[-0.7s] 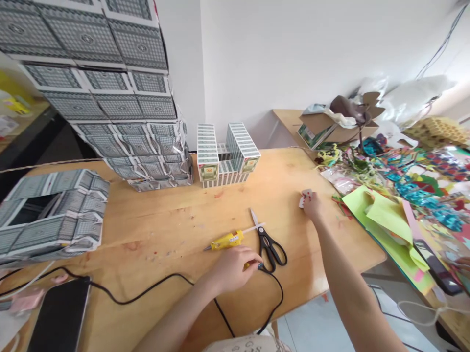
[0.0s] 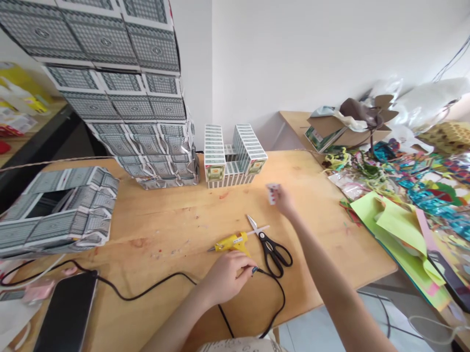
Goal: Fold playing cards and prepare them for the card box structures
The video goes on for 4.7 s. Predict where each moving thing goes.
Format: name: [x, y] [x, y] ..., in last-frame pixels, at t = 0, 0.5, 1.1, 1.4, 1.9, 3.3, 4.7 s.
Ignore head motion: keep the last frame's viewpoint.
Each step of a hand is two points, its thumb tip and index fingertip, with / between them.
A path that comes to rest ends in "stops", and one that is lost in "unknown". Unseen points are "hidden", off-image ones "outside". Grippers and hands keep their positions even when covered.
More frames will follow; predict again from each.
red diamonds playing card: [272, 194] [268, 199] [275, 203] [241, 237] hidden [265, 201] [290, 191]
left hand: [253, 269]/[259, 272] [253, 270]/[259, 272] [251, 266]/[258, 267] [234, 240]/[232, 227] [213, 239]/[215, 237] [218, 249]/[222, 248] [216, 250]/[221, 249]
right hand: [276, 193]/[273, 195] [269, 196]/[267, 198] [277, 198]/[275, 201] [245, 232]/[244, 237] unknown

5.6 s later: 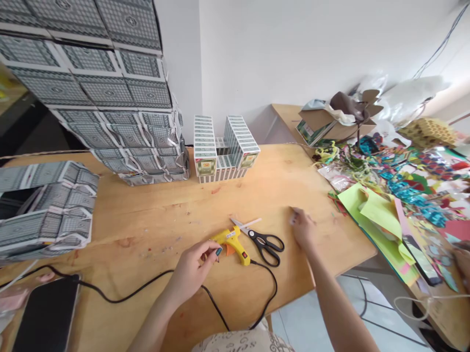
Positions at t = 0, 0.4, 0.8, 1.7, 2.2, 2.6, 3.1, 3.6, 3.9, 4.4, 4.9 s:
red diamonds playing card: [294, 216] [243, 199] [304, 257] [257, 205] [258, 207] [258, 207] [258, 207] [258, 207] [258, 207] [276, 226] [218, 228]
yellow hot glue gun: [231, 238] [206, 247] [206, 246] [197, 245] [198, 235] [207, 234] [250, 214] [290, 202] [285, 206] stops
black-handled scissors: [259, 241] [259, 241] [259, 241] [259, 241] [234, 224] [288, 201] [288, 205] stops
left hand: [216, 253]/[220, 251] [237, 269]/[243, 261] [237, 268]/[248, 258] [221, 264]/[239, 257] [223, 260]/[243, 255] [230, 261]/[249, 260] [271, 252]/[271, 252] [240, 266]/[245, 264] [244, 297]/[243, 299] [255, 312]/[261, 316] [253, 309]/[260, 314]
right hand: [295, 218]/[289, 210] [249, 198]/[244, 197] [309, 255]/[305, 244] [263, 203]/[262, 199] [248, 227]/[242, 217] [293, 207]/[295, 204] [257, 224]/[251, 227] [288, 204]/[291, 216] [269, 202]/[273, 204] [279, 223]/[279, 226] [225, 226]/[225, 226]

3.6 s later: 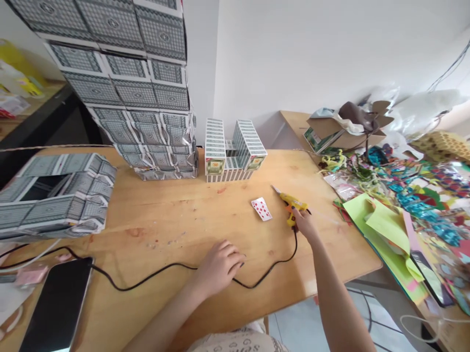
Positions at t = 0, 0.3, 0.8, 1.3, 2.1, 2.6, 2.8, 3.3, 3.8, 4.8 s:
red diamonds playing card: [261, 209] [261, 209] [279, 229] [222, 226] [257, 194] [240, 186] [230, 186] [230, 185] [259, 183] [241, 229]
left hand: [241, 264]/[247, 263] [243, 295]/[242, 298] [253, 311]/[259, 316] [252, 307]/[258, 314] [243, 299]/[256, 283] [225, 276]/[235, 264] [214, 265]/[222, 257] [181, 245]/[189, 239] [170, 242]/[177, 238] [158, 245]/[149, 221]
right hand: [292, 208]/[294, 221] [273, 205]/[277, 207] [282, 226]/[282, 230] [229, 225]/[228, 225] [258, 195]/[255, 190] [243, 192]/[237, 188] [236, 191]/[229, 189] [234, 192]/[225, 187] [263, 184]/[262, 183] [248, 229]/[245, 227]

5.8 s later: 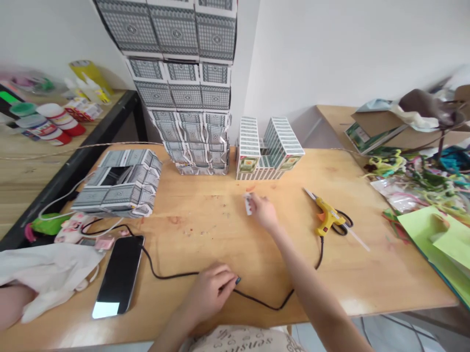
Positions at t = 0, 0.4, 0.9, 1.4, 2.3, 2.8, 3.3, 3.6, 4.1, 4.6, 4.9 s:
red diamonds playing card: [249, 203] [222, 204] [226, 203] [226, 210] [172, 206] [224, 208] [178, 217] [165, 223] [209, 212] [191, 229] [212, 224]
left hand: [234, 280]/[236, 288] [228, 263]/[227, 274] [215, 226]/[215, 211] [223, 214]/[223, 216] [169, 210]/[167, 208] [219, 214]/[222, 207] [175, 215]/[174, 214] [162, 221]/[165, 217] [202, 215]/[202, 209] [189, 238]/[189, 230] [205, 229]/[205, 224]
right hand: [253, 204]/[249, 203] [227, 209]/[222, 207] [233, 205]/[230, 205] [224, 211]/[229, 203] [202, 288]/[206, 280] [203, 292]/[207, 285] stops

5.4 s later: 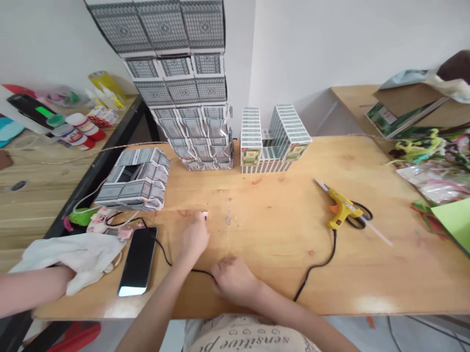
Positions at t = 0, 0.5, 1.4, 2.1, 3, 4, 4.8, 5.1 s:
red diamonds playing card: [205, 218] [181, 225] [198, 218] [216, 206] [204, 220] [210, 215] hidden hidden
left hand: [203, 230]/[202, 220] [179, 226]/[177, 223] [195, 227]/[194, 219] [206, 206]/[203, 195] [196, 225]/[198, 221] [205, 222]/[209, 219] [215, 200]/[219, 198] [223, 207]/[226, 206]
right hand: [215, 279]/[216, 279] [215, 280]/[216, 280] [219, 279]/[219, 281] [222, 213]/[219, 217] [209, 281]/[213, 275] [210, 278]/[213, 279] [211, 280]/[213, 283] [211, 280]/[214, 284]

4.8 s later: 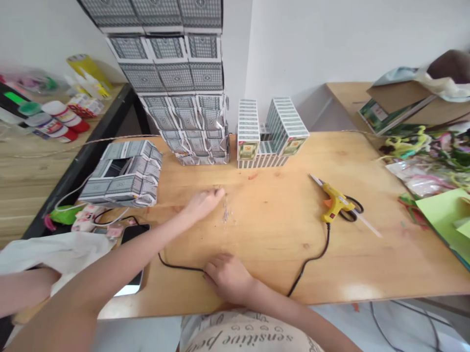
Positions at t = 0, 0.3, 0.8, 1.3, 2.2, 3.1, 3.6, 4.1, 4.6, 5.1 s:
red diamonds playing card: hidden hidden hidden hidden [222, 207] [241, 217] [266, 244] [233, 255] [229, 261] [227, 263]
left hand: [211, 196]/[215, 194] [219, 202]/[222, 202] [230, 192]/[233, 193] [201, 172]/[205, 168] [220, 222]/[222, 202] [230, 231]/[226, 221] [208, 230]/[209, 224] [208, 244]/[213, 240] [215, 270]/[224, 269] [218, 273]/[226, 267]
right hand: [207, 276]/[210, 278] [207, 276]/[211, 280] [211, 274]/[211, 272] [212, 276]/[210, 275] [209, 289]/[201, 285] [246, 216]/[247, 222] [270, 243]/[266, 230] [236, 246]/[234, 246] [241, 265]/[237, 269] [238, 274]/[235, 274]

